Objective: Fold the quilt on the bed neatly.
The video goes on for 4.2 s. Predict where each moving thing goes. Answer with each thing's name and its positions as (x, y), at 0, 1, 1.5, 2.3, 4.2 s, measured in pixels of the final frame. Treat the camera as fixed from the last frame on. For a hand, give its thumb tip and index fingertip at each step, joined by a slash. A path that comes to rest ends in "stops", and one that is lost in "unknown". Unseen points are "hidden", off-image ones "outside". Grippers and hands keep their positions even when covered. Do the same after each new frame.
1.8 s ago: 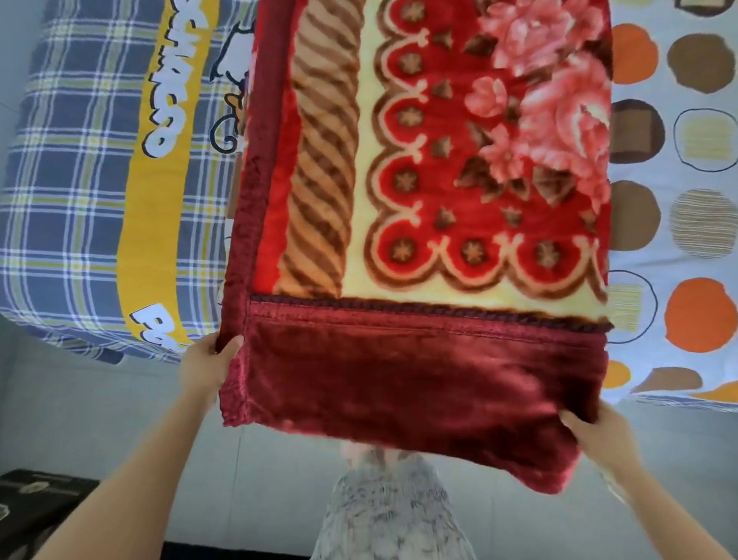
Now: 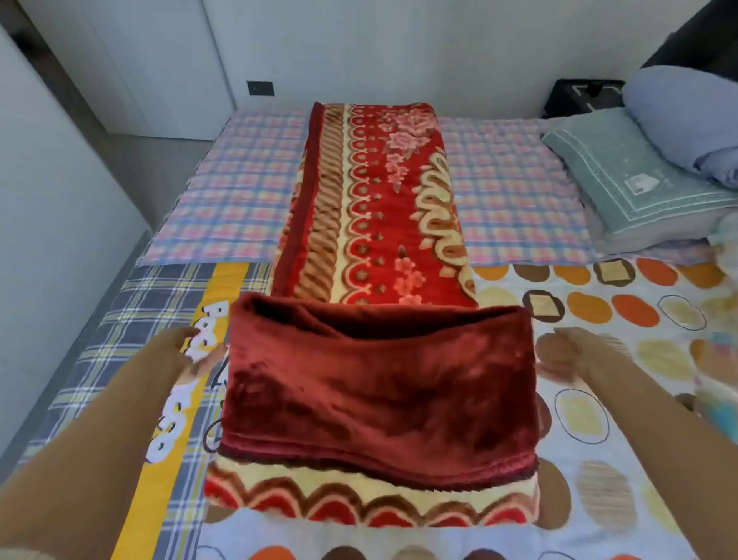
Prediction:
red floral plush quilt: (375, 335) (371, 312) (373, 307) (371, 302) outside
left hand: (208, 333)/(210, 340) (292, 306)/(278, 305) (292, 308)/(286, 314) (264, 323)/(255, 346) outside
right hand: (544, 338)/(539, 349) (476, 322)/(485, 310) (475, 318)/(482, 313) (480, 332)/(485, 339) outside

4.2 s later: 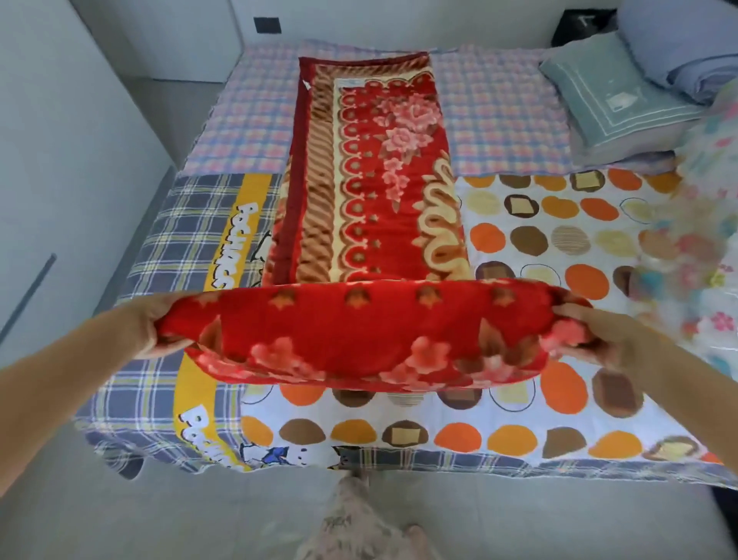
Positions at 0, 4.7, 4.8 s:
red floral plush quilt: (375, 289) (358, 229) (360, 225)
left hand: (209, 299)/(195, 317) (251, 185)/(248, 175) (269, 181)/(262, 170)
right hand: (551, 312)/(556, 311) (484, 155)/(486, 168) (469, 177)/(479, 169)

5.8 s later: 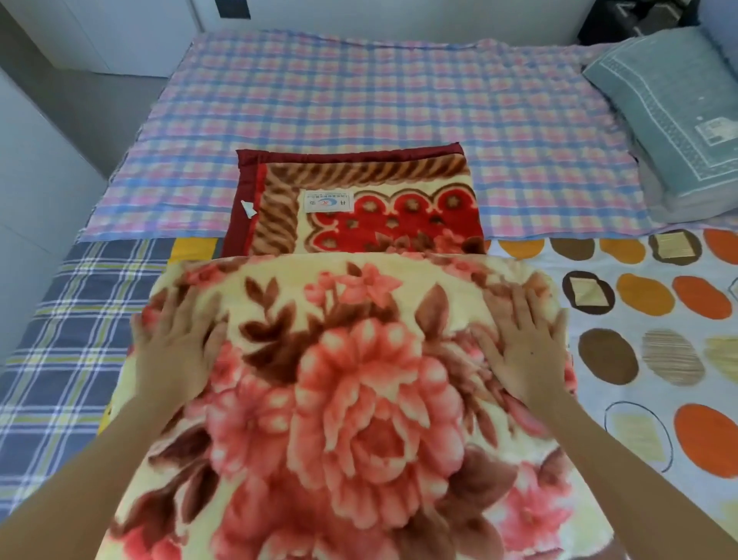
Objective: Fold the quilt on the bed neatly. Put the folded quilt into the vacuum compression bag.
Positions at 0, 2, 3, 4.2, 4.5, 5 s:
red floral plush quilt: (357, 387) (344, 559) (343, 309) (333, 275) stops
left hand: (223, 326)/(215, 298) (12, 303)/(4, 290) (303, 255)/(291, 224) (401, 254)/(388, 229) outside/(702, 238) outside
right hand: (477, 326)/(487, 298) (682, 362)/(723, 398) (434, 265)/(449, 240) (566, 320)/(564, 308) outside outside

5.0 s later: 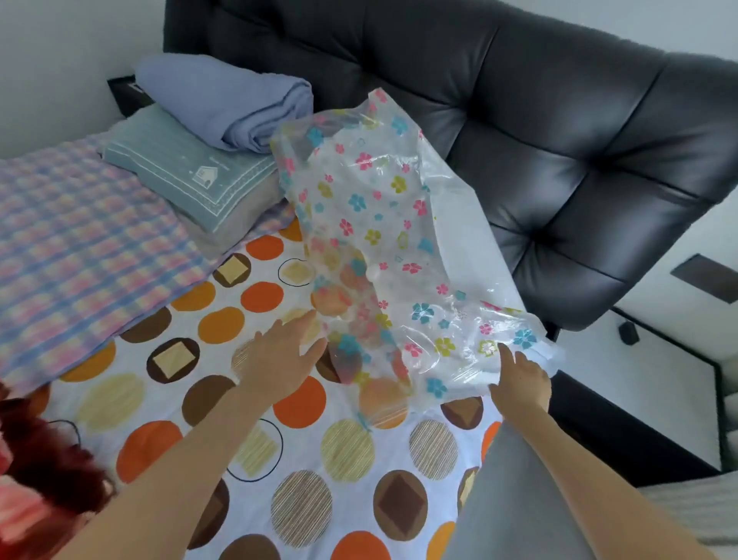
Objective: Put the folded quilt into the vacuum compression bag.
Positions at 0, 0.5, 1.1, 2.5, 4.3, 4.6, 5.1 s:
clear flower-print vacuum bag: (398, 254) (394, 256) (403, 286) (378, 381) (303, 315) (302, 334) (358, 311)
left hand: (324, 335)/(313, 307) (375, 387)/(359, 373) (395, 429)/(349, 357) (113, 239)/(143, 266) (10, 360)/(72, 319) (21, 422)/(63, 375) outside
right hand: (488, 379)/(502, 340) (524, 338)/(515, 334) (492, 226)/(494, 245) (373, 412)/(324, 374) (235, 499)/(226, 455) outside/(159, 542) outside

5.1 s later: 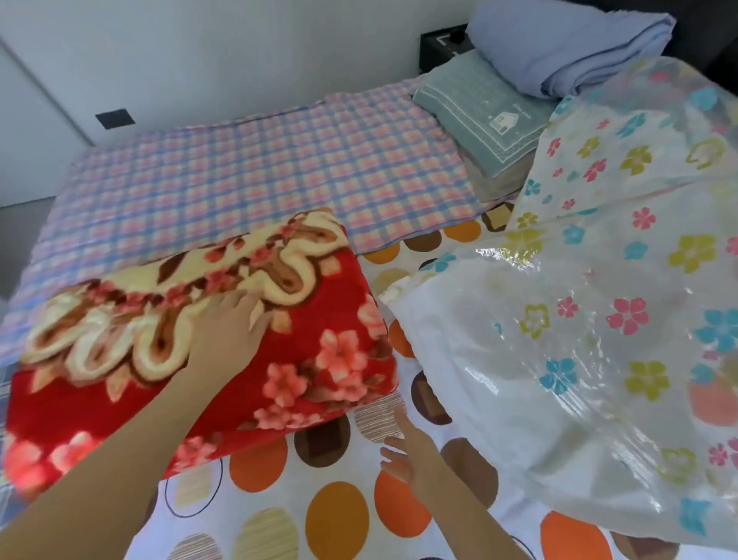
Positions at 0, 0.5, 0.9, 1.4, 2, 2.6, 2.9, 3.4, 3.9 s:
red floral plush quilt: (208, 346) (188, 358) (179, 360) (177, 361) (108, 522) outside outside (261, 446) (310, 407)
left hand: (266, 312)/(256, 301) (46, 404)/(35, 433) (57, 441)/(84, 463) (72, 472)/(85, 479) outside outside (115, 473)/(120, 439) (252, 303)/(256, 289) (285, 343)/(284, 336)
right hand: (387, 407)/(387, 424) (295, 395)/(290, 413) (276, 411)/(258, 420) (279, 418)/(278, 419) (308, 506)/(301, 509) outside (357, 498)/(376, 524) (376, 367)/(394, 378) (411, 408)/(417, 437)

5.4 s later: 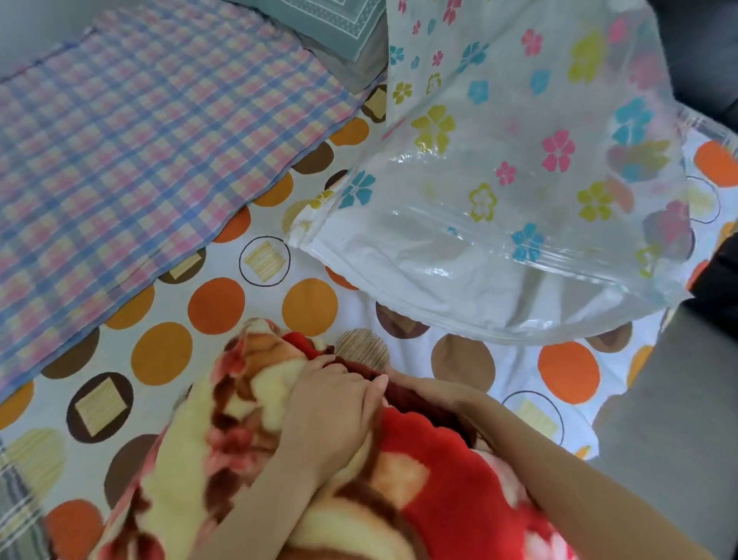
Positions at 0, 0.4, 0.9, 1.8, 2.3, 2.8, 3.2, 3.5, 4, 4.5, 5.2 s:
red floral plush quilt: (334, 479) (365, 536) (494, 442) (472, 364) (467, 375) (479, 397) (478, 429) (488, 462) (540, 492) outside (635, 501)
clear flower-print vacuum bag: (507, 162) (507, 162) (507, 162) (535, 95) (564, 92) (567, 66) (567, 43) (559, 76) (609, 67) (554, 113) (506, 161)
left hand: (379, 370)/(376, 400) (418, 409)/(396, 456) (624, 210)/(575, 304) (499, 211)/(507, 175) (513, 158)/(528, 152) (351, 181)/(435, 149) (343, 257)/(388, 245) (502, 299)/(545, 273) outside (719, 542)/(684, 547) (663, 433)/(659, 444)
right hand: (374, 375)/(377, 406) (429, 440)/(459, 456) (546, 296)/(560, 300) (577, 235)/(586, 298) (588, 268)/(563, 282) (606, 269)/(594, 251) (629, 281)/(616, 258) (655, 254)/(625, 257) (711, 270)/(646, 289) (716, 417)/(666, 385) (714, 382)/(713, 362)

